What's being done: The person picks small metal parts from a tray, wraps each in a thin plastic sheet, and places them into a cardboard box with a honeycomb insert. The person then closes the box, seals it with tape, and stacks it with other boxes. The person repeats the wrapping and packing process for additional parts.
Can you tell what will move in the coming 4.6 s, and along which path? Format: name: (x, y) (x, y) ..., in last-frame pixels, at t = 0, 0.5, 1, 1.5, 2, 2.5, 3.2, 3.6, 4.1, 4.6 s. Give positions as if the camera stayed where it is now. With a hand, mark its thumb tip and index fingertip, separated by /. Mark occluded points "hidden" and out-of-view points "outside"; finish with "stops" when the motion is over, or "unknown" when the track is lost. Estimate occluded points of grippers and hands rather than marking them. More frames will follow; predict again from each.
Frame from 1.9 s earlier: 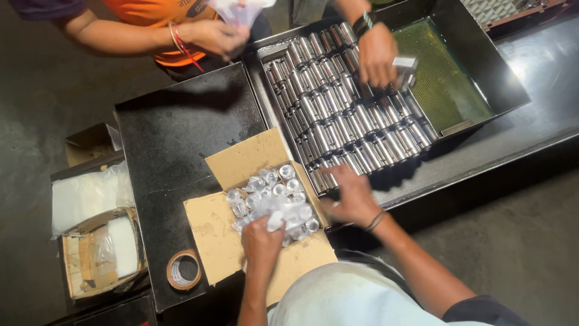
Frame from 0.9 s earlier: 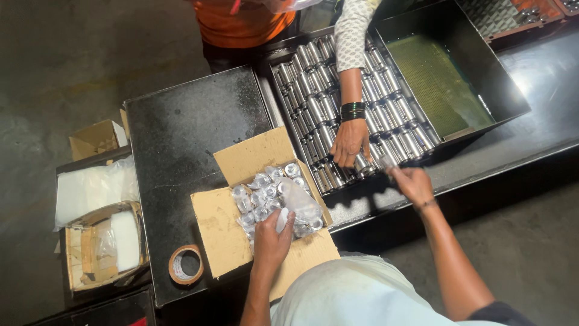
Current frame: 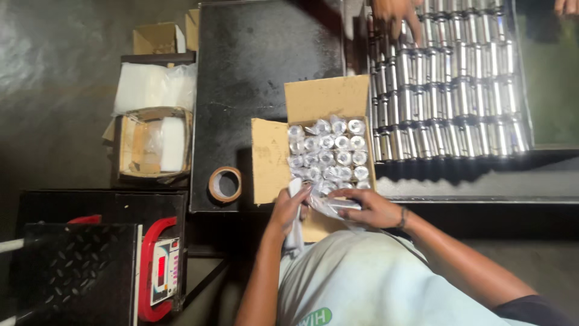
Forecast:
white cardboard box with honeycomb insert: (327, 158) (327, 158) (327, 158) (307, 167) (295, 179) (300, 203) (311, 204) (315, 201) (320, 200) (309, 201)
folded bundle of white plastic sheets: (295, 216) (274, 225) (278, 221) (258, 233) (245, 228) (256, 235) (258, 237) (248, 218) (294, 208) (270, 235)
thin clear plastic sheet: (326, 201) (303, 137) (301, 140) (301, 140) (301, 140) (301, 140) (301, 140) hidden hidden hidden
shiny metal cylinder: (344, 205) (303, 137) (301, 140) (301, 140) (301, 140) (301, 140) (301, 140) hidden hidden hidden
left hand: (303, 190)/(305, 190) (273, 200)/(278, 206) (285, 218)/(279, 221) (268, 236)/(263, 223) (246, 234)/(260, 220) (267, 257)/(264, 241) (279, 249)/(262, 216) (287, 210)/(238, 177) (313, 195)/(318, 174) (304, 217)/(311, 197)
right hand: (343, 214)/(333, 199) (308, 141)/(307, 133) (309, 148)/(314, 130) (353, 199)/(337, 202) (324, 240)/(320, 228) (337, 255)/(330, 215) (353, 137)/(355, 126) (318, 240)/(323, 200) (367, 205)/(388, 184) (323, 208)/(313, 171)

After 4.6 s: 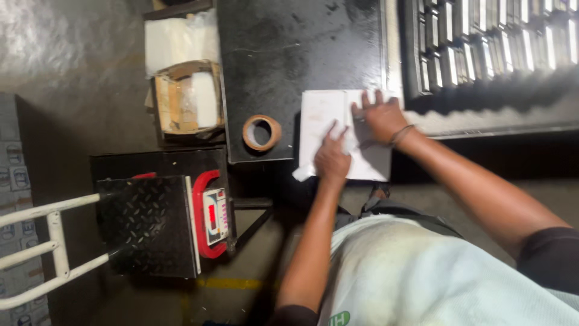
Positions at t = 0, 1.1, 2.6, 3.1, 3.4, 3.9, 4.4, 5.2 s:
roll of brown tape: (261, 132) (349, 120) (349, 76) (341, 129) (342, 155) (342, 195) (325, 202) (253, 119)
folded bundle of white plastic sheets: (306, 172) (298, 170) (303, 161) (309, 166) (316, 184) (328, 210) (282, 225) hidden
left hand: (342, 150)/(348, 127) (341, 157)/(336, 150) (350, 141)/(325, 136) (348, 168)/(329, 157) (350, 182)/(346, 184) (350, 193)/(347, 193) (293, 226)/(292, 226) (316, 142)/(313, 139)
right hand: (363, 139)/(349, 98) (333, 139)/(326, 127) (332, 82)/(336, 77) (294, 102)/(310, 102) (303, 101)/(322, 97) (336, 208)/(341, 196) (308, 210)/(317, 203) (366, 81)/(364, 81)

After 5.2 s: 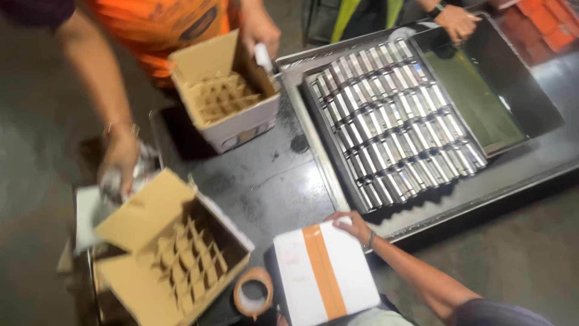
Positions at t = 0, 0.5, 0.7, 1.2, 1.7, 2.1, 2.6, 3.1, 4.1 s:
white cardboard box with honeycomb insert: (324, 273) (255, 302) outside outside outside outside outside outside hidden
folded bundle of white plastic sheets: hidden hidden hidden outside outside outside (484, 320) outside outside
left hand: (301, 287)/(295, 282) outside outside outside outside outside outside outside outside
right hand: (335, 221)/(331, 219) (216, 256)/(212, 263) outside outside outside outside outside outside outside

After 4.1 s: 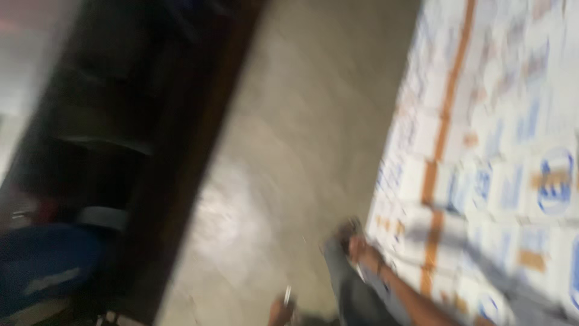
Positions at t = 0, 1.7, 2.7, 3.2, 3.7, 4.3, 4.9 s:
folded bundle of white plastic sheets: (288, 296) hidden outside outside outside outside outside
right hand: (339, 241)/(336, 234) outside outside outside outside outside outside

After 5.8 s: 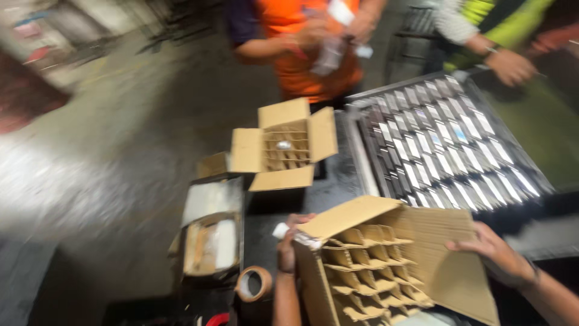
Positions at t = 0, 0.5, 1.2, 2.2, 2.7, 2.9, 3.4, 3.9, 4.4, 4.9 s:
folded bundle of white plastic sheets: (281, 231) (279, 231) (303, 270) (318, 265) (318, 266) (315, 266) (315, 267) (321, 272) stops
white cardboard box with honeycomb insert: (375, 272) (344, 277) (342, 232) (346, 231) (347, 231) (348, 232) (348, 230) (347, 226) stops
left hand: (294, 228)/(305, 223) (283, 230)/(297, 223) (311, 245)/(308, 237) (327, 265)/(312, 243) (325, 266)/(312, 244) (323, 267)/(310, 246) (325, 267)/(312, 249) (342, 259)/(334, 253) (340, 265)/(331, 256) (340, 263)/(330, 255)
right hand: (450, 242)/(440, 228) (392, 224)/(378, 217) (377, 274)/(387, 247) (391, 248)/(386, 241) (390, 259)/(399, 260) (395, 268)/(398, 271) (379, 256)/(386, 263) (375, 223)/(371, 211) (319, 219)/(322, 211) (320, 211)/(323, 211)

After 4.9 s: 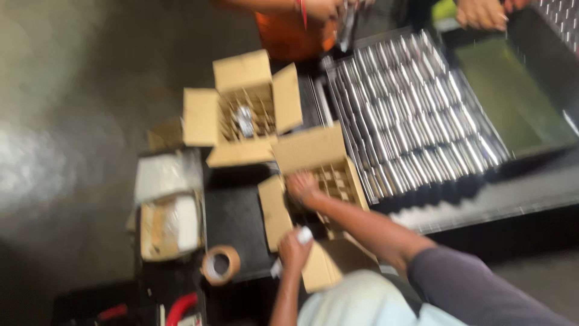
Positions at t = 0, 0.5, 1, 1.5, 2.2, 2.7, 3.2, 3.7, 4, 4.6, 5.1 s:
folded bundle of white plastic sheets: (297, 245) (297, 238) (296, 231) (291, 232) (300, 258) (322, 243) (315, 223) (332, 226) (324, 224) (340, 243) (323, 251)
thin clear plastic sheet: hidden hidden hidden hidden hidden (348, 221) (326, 225) (344, 214) (347, 205) (363, 234) (325, 198)
shiny metal cylinder: hidden hidden hidden hidden hidden hidden hidden (393, 183) (394, 177) (371, 237) (320, 198)
left hand: (312, 236)/(302, 229) (310, 232)/(302, 227) (307, 226)/(297, 218) (299, 230)/(290, 224) (292, 237)/(293, 228) (326, 215)/(328, 209) (329, 224)/(330, 225) (338, 227)/(332, 225) (335, 218)/(329, 223) (340, 214)/(346, 217) (325, 234)/(329, 229)
right hand: (291, 185)/(294, 185) (292, 182)/(293, 180) (344, 212)/(347, 191) (353, 244)/(354, 225) (354, 233)/(355, 223) (355, 209)/(356, 210) (369, 216)/(363, 197) (365, 216)/(393, 193) (389, 191)/(406, 193) (372, 221)/(357, 223) (346, 195)/(346, 192)

